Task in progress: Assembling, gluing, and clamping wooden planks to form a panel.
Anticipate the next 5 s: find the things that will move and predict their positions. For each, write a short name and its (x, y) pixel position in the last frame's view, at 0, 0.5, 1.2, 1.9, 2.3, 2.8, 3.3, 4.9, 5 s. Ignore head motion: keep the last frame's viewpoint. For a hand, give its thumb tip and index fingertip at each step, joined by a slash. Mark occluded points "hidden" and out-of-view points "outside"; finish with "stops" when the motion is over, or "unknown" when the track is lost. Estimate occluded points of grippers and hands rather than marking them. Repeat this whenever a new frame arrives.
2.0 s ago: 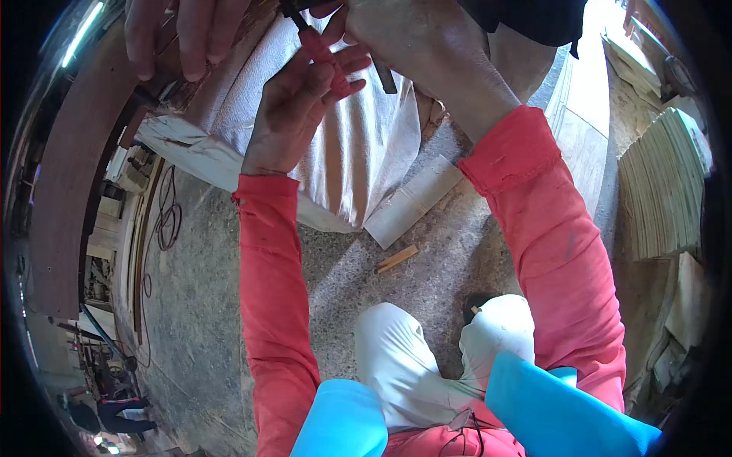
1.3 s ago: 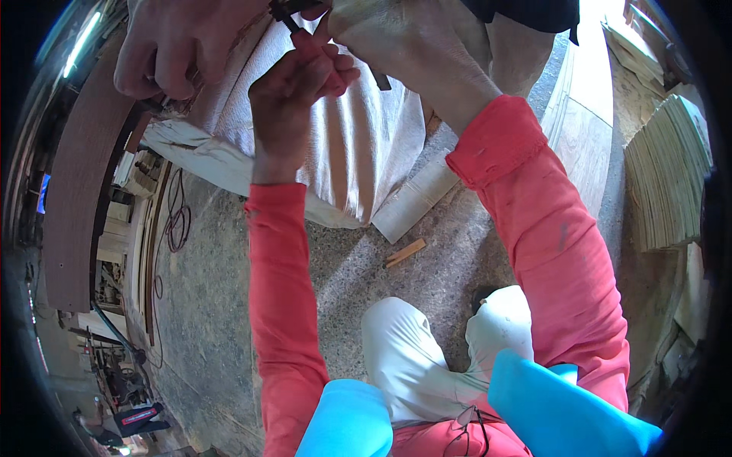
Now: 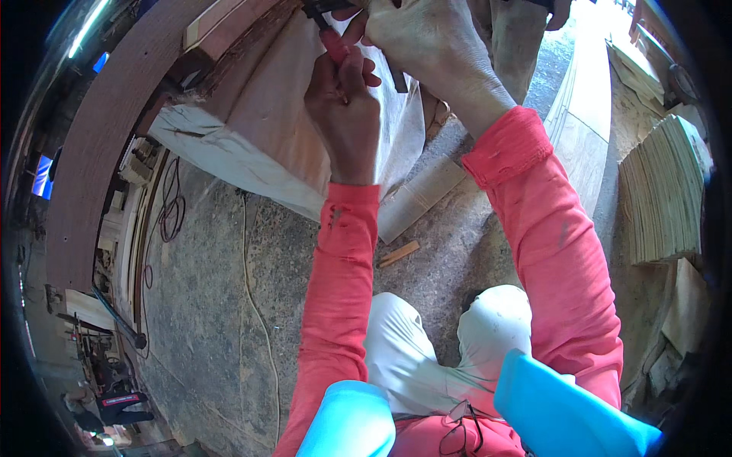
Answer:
small F-clamp with red handle: (332, 32) (338, 10) (321, 2) (346, 33) (337, 23) (342, 12) (337, 9) (334, 21) (332, 22)
left hand: (355, 54)/(364, 56) (362, 65)/(361, 47) (364, 71)/(366, 63) (353, 63)/(368, 42) (359, 73)/(361, 49) (350, 72)/(359, 51) (333, 73)/(335, 44) (354, 69)/(362, 47) (356, 70)/(366, 49)
right hand: outside (360, 4)/outside outside (344, 6)/(347, 13) outside/(378, 3) (361, 15)/(379, 14) (359, 4)/(367, 9) outside/(353, 9) outside/(354, 8)

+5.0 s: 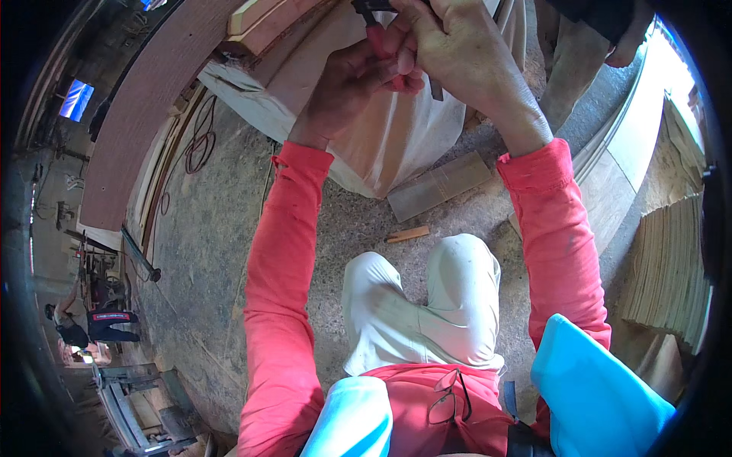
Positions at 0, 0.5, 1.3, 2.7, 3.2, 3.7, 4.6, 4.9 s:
small F-clamp with red handle: (377, 25) (378, 27) outside outside outside outside hidden hidden
left hand: (399, 65)/(413, 45) (394, 58)/(396, 24) (430, 78)/(423, 50) (85, 138)/(93, 128) (105, 126)/(113, 118) (159, 51)/(170, 36) (202, 39)/(218, 21) (202, 40)/(215, 24)
right hand: outside/(406, 9) outside/(403, 9) (417, 20)/(416, 22) (298, 32)/(325, 14) (183, 37)/(195, 11) (212, 56)/(230, 21) (189, 67)/(201, 47) (209, 58)/(223, 19)

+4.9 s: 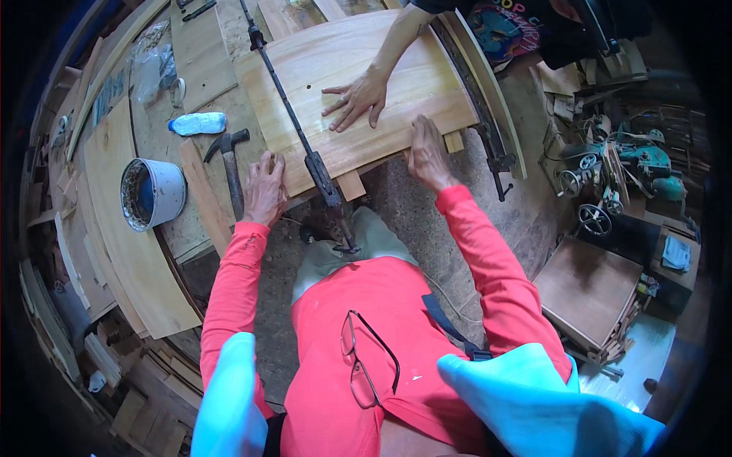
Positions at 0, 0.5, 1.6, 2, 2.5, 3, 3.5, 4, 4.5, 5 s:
left hand: (276, 181)/(279, 156) (284, 245)/(282, 228) (276, 215)/(273, 201) (299, 216)/(297, 200) (276, 183)/(275, 151) (274, 199)/(275, 155) (273, 167)/(270, 145) (281, 148)/(279, 149) stops
right hand: (414, 148)/(416, 120) (403, 139)/(397, 110) (405, 190)/(401, 187) (432, 198)/(426, 194) (406, 198)/(401, 196) (404, 203)/(398, 202) (383, 233)/(378, 230) (381, 252)/(377, 250) (378, 237)/(373, 235) (374, 227)/(371, 224)

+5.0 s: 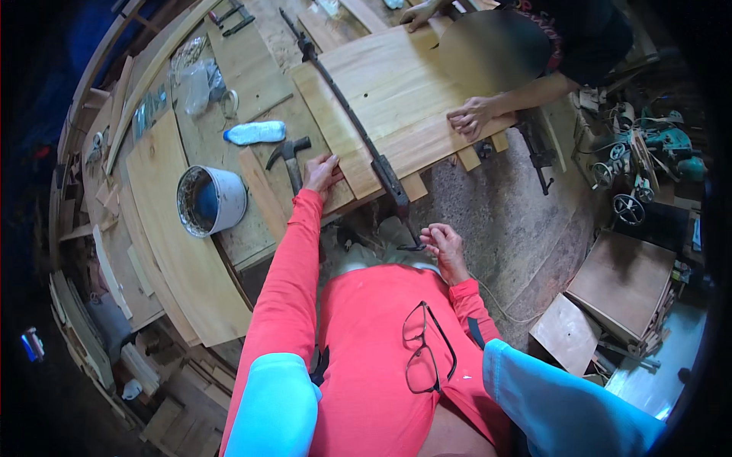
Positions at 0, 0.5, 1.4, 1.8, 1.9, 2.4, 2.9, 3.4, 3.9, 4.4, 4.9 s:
long steel bar clamp: (360, 130) (363, 140) (350, 128) (350, 128) (350, 128) (350, 128) (350, 128) (357, 134) (361, 134) (363, 134) (352, 143)
left hand: (336, 157)/(339, 157) (338, 162)/(338, 164) (342, 161)/(342, 161) (341, 162)/(343, 162) (341, 161)/(343, 162) (341, 162)/(341, 166) (323, 183)/(325, 179) (330, 156)/(336, 155) (336, 155)/(340, 157) (341, 161)/(341, 160) (338, 162)/(339, 162)
right hand: (433, 229)/(429, 226) (417, 231)/(415, 229) (371, 189)/(352, 159) (371, 195)/(350, 158) (373, 196)/(351, 159) (373, 200)/(351, 160) (359, 208)/(349, 171) (419, 234)/(421, 224) (419, 234)/(424, 224) (411, 236)/(414, 230) (412, 232)/(415, 216)

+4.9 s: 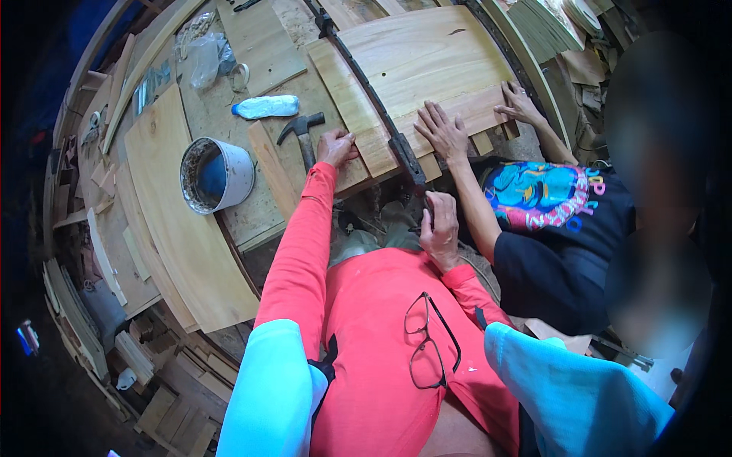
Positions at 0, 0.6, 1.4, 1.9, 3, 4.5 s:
claw hammer: (307, 149) (307, 146) (245, 232) (253, 217) (259, 200) (244, 192)
narrow wooden block: (274, 173) (274, 173) (280, 181) (292, 193) (309, 170) (299, 174)
left hand: (352, 137)/(352, 138) (324, 164)/(305, 148) (263, 245)/(246, 229) (267, 233)/(236, 204) (265, 208)/(260, 176) (254, 204)/(246, 189)
right hand: (428, 209)/(432, 193) (386, 142)/(396, 109) (278, 208)/(296, 176) (293, 215)/(302, 196) (322, 210)/(338, 178) (303, 225)/(317, 214)

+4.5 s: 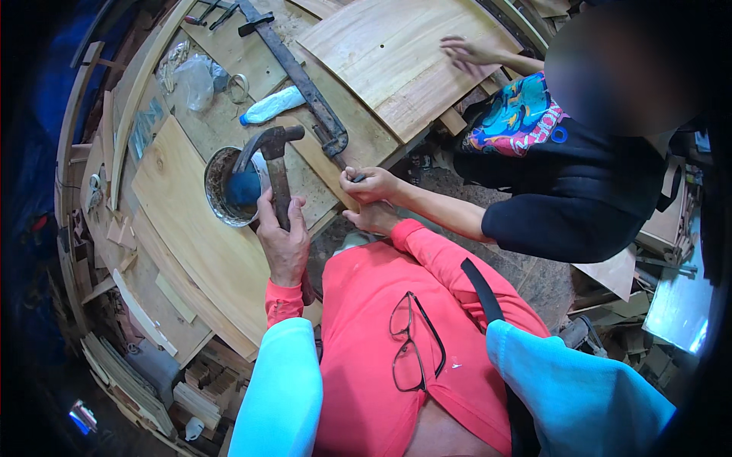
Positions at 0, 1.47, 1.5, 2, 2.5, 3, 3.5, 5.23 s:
claw hammer: (280, 192) (293, 190) (291, 193) (285, 207) (310, 238) (298, 233) (282, 231) (286, 220)
narrow wooden block: (324, 167) (385, 184) (384, 188) (335, 182) (315, 149) (325, 151) stops
left hand: (294, 202)/(281, 189) (302, 194)/(288, 161) (300, 199)/(286, 167) (293, 219)/(276, 191) (321, 242)/(305, 232) (309, 236)/(297, 219) (298, 225)/(291, 211) (347, 114)/(345, 117)
right hand: (343, 217)/(352, 203) (427, 236)/(434, 206) (427, 240)/(434, 210) (362, 224)/(371, 201) (340, 191)/(347, 173) (344, 194)/(349, 160) (439, 184)/(440, 173) (370, 127)/(380, 124)

